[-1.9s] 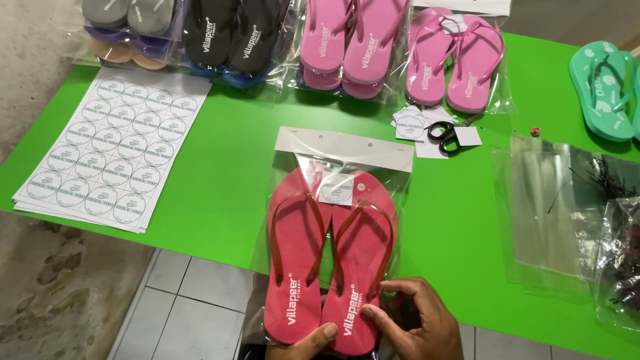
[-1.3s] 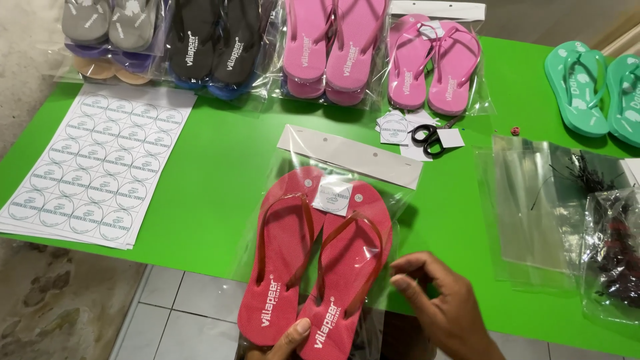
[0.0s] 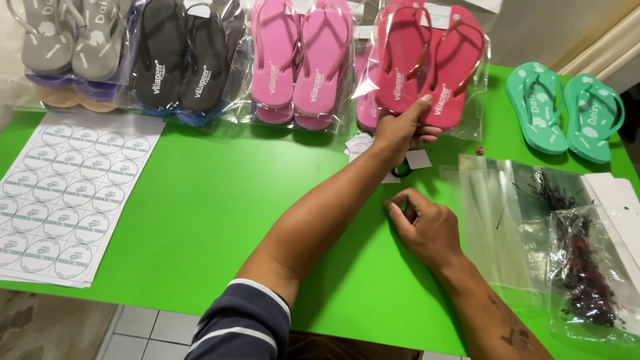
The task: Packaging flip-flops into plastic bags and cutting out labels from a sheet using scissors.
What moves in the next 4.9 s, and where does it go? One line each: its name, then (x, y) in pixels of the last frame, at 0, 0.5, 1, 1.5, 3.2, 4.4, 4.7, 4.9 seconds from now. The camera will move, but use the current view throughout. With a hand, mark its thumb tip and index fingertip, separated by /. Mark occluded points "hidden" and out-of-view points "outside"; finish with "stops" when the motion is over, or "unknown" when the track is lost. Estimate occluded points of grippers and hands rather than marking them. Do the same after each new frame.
red flip-flops in clear bag: (428, 62) (402, 69) (397, 78) stops
green Daisy flip-flop: (537, 107) (537, 107) (537, 107) (537, 107) hidden (312, 206) stops
green Daisy flip-flop: (591, 117) (591, 117) (591, 117) (591, 117) hidden (370, 205) (398, 197) (422, 185)
left hand: (431, 99)/(421, 114) (418, 105)/(415, 123) (406, 130)/(399, 99) (379, 178)/(383, 155) (374, 188)/(376, 181) (312, 172)/(299, 157) (309, 177)/(300, 154) (311, 178)/(300, 154)
right hand: (391, 207)/(393, 203) (391, 206)/(393, 204) (391, 206)/(395, 205) (391, 206)/(395, 204) (554, 64)/(546, 58) (391, 186)/(405, 199) (415, 168)/(408, 181) (425, 175)/(406, 170)

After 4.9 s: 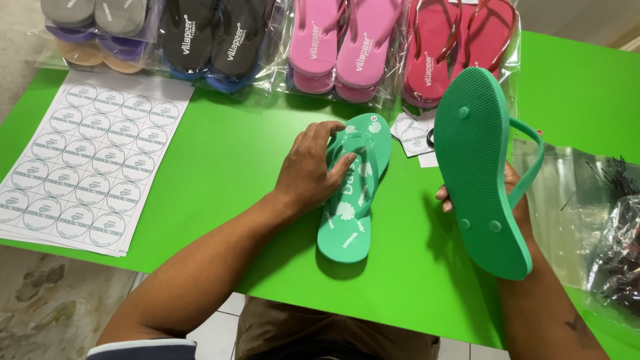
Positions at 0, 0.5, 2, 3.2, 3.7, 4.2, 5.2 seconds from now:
green Daisy flip-flop: (353, 187) (352, 186) (352, 186) (377, 141) (342, 175) (349, 177) (378, 146)
green Daisy flip-flop: (480, 172) (441, 189) (364, 185) (424, 169) stops
left hand: (352, 157)/(341, 130) (351, 149)/(343, 107) (322, 103)/(312, 149) (331, 122)/(328, 132) (266, 88)/(285, 130) (310, 102)/(307, 128) (354, 133)/(355, 128)
right hand: (478, 161)/(457, 154) (467, 158)/(458, 172) (397, 210)/(414, 216) (405, 211)/(405, 184) (379, 228)/(387, 206) (385, 229)/(387, 216) (405, 201)/(402, 192)

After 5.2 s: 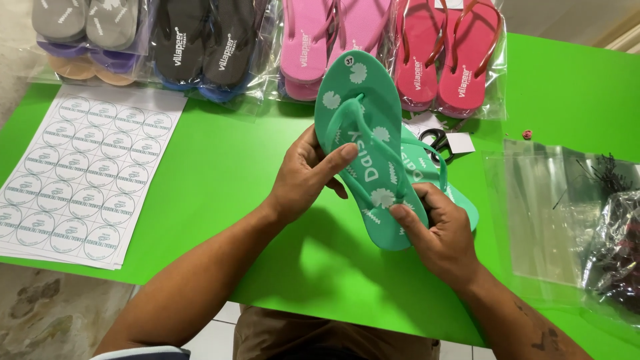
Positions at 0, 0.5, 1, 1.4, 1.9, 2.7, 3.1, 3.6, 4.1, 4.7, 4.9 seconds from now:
green Daisy flip-flop: (370, 152) (340, 154) (341, 198) (337, 199) (334, 198) (329, 199) (328, 199) stops
green Daisy flip-flop: (430, 175) (412, 185) (403, 195) (397, 193) (385, 199) (382, 202) (382, 202) (382, 214) stops
clear bag of black tag strings: (613, 235) (613, 235) (613, 235) (613, 235) (613, 235) (613, 235) (613, 235) (613, 235) (613, 235) (608, 244) (583, 225)
left hand: (346, 140)/(347, 135) (322, 128)/(320, 125) (346, 170)/(317, 130) (333, 172)/(313, 170) (339, 178)/(316, 158) (343, 247)/(347, 136) (345, 246)/(347, 139) (366, 209)/(343, 120) (373, 205)/(350, 121) (374, 200)/(352, 126) (373, 193)/(357, 137)
right hand: (398, 206)/(395, 197) (433, 169)/(442, 166) (437, 193)/(434, 199) (428, 206)/(434, 212) (414, 221)/(431, 226) (410, 252)/(422, 165) (409, 250)/(422, 163) (419, 212)/(427, 163) (599, 189)/(596, 164) (511, 150)/(517, 140) (465, 162)/(473, 148)

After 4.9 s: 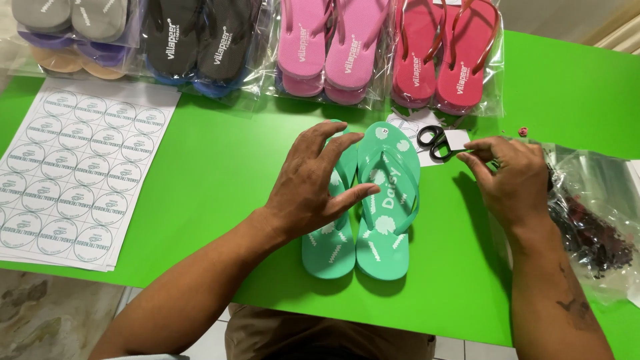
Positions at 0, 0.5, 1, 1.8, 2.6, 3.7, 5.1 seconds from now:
clear bag of black tag strings: (582, 222) (591, 225) (612, 227) (603, 222) (574, 216) stops
single black tag string: hidden hidden hidden hidden (395, 177) (413, 160) (395, 195)
left hand: (375, 191)/(359, 134) (443, 171)/(440, 143) (465, 126)/(461, 140) (442, 112)/(445, 127) (374, 173)/(371, 179) (372, 167)/(373, 145) (389, 191)/(382, 186)
right hand: (463, 159)/(471, 145) (472, 158)/(479, 147) (502, 158)/(508, 145) (530, 159)/(534, 154) (447, 179)/(413, 178) (460, 164)/(446, 165) (409, 207)/(406, 180)

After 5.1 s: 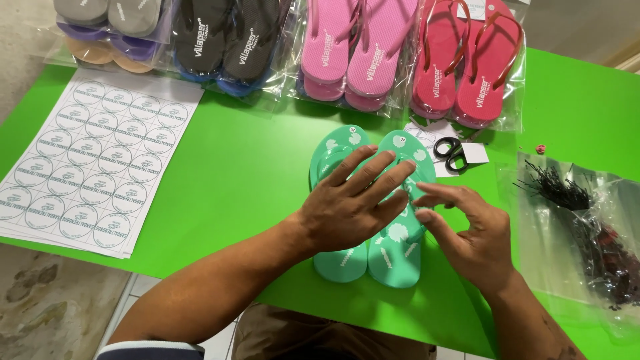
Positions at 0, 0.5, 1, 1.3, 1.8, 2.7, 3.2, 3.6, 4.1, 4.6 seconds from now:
single black tag string: (411, 203) (406, 201) (394, 190) (377, 193) (370, 193) (373, 194) (380, 189) (391, 185) stops
left hand: (407, 198)/(399, 193) (403, 196)/(389, 196) (361, 179)/(347, 173) (353, 195)/(340, 190) (351, 198)/(354, 176) (361, 196)/(359, 193) (354, 182)/(347, 181) (375, 179)/(372, 175) (383, 190)/(389, 158) (387, 187)/(390, 172)
right hand: (425, 216)/(422, 189) (414, 211)/(416, 198) (420, 198)/(426, 190) (399, 199)/(403, 191) (390, 195)/(387, 190) (388, 195)/(390, 189) (410, 189)/(413, 187) (405, 190)/(412, 189) (405, 187)/(409, 180) (401, 190)/(409, 183)

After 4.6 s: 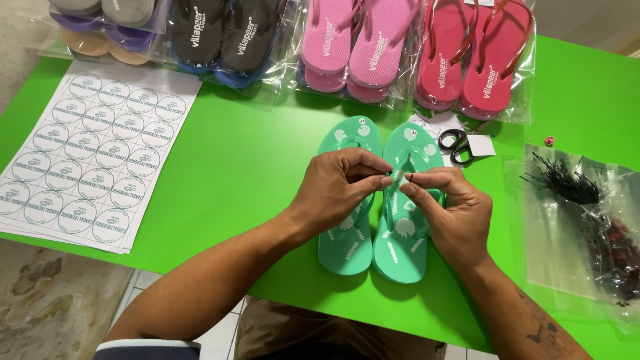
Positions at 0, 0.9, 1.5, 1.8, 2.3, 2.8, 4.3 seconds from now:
left hand: (389, 181)/(392, 166) (389, 183)/(394, 172) (392, 182)/(397, 175) (392, 179)/(394, 174) (389, 177)/(392, 175) (389, 179)/(391, 180) (388, 179)/(387, 182)

